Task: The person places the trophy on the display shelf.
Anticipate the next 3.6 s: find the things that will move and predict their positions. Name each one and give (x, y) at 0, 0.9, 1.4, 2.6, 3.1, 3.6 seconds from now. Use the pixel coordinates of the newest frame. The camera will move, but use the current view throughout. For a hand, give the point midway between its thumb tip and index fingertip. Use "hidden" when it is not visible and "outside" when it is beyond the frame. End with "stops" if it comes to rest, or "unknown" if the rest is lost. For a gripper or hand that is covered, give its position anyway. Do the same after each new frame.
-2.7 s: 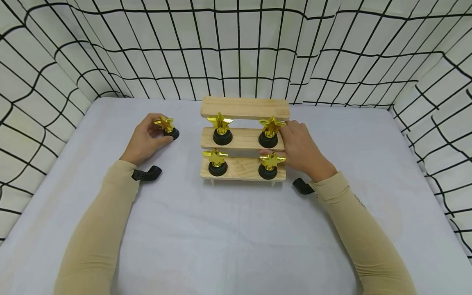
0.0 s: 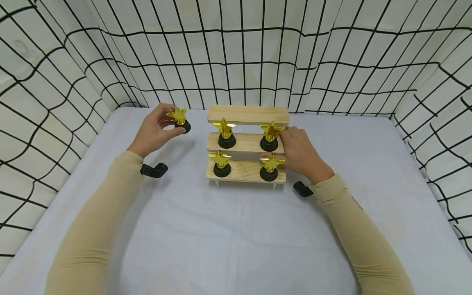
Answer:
gold star trophy with black base: (180, 120) (189, 102) (199, 92) (239, 100) (243, 103) (245, 103)
left hand: (174, 122) (181, 105) (192, 95) (233, 101) (237, 104) unknown

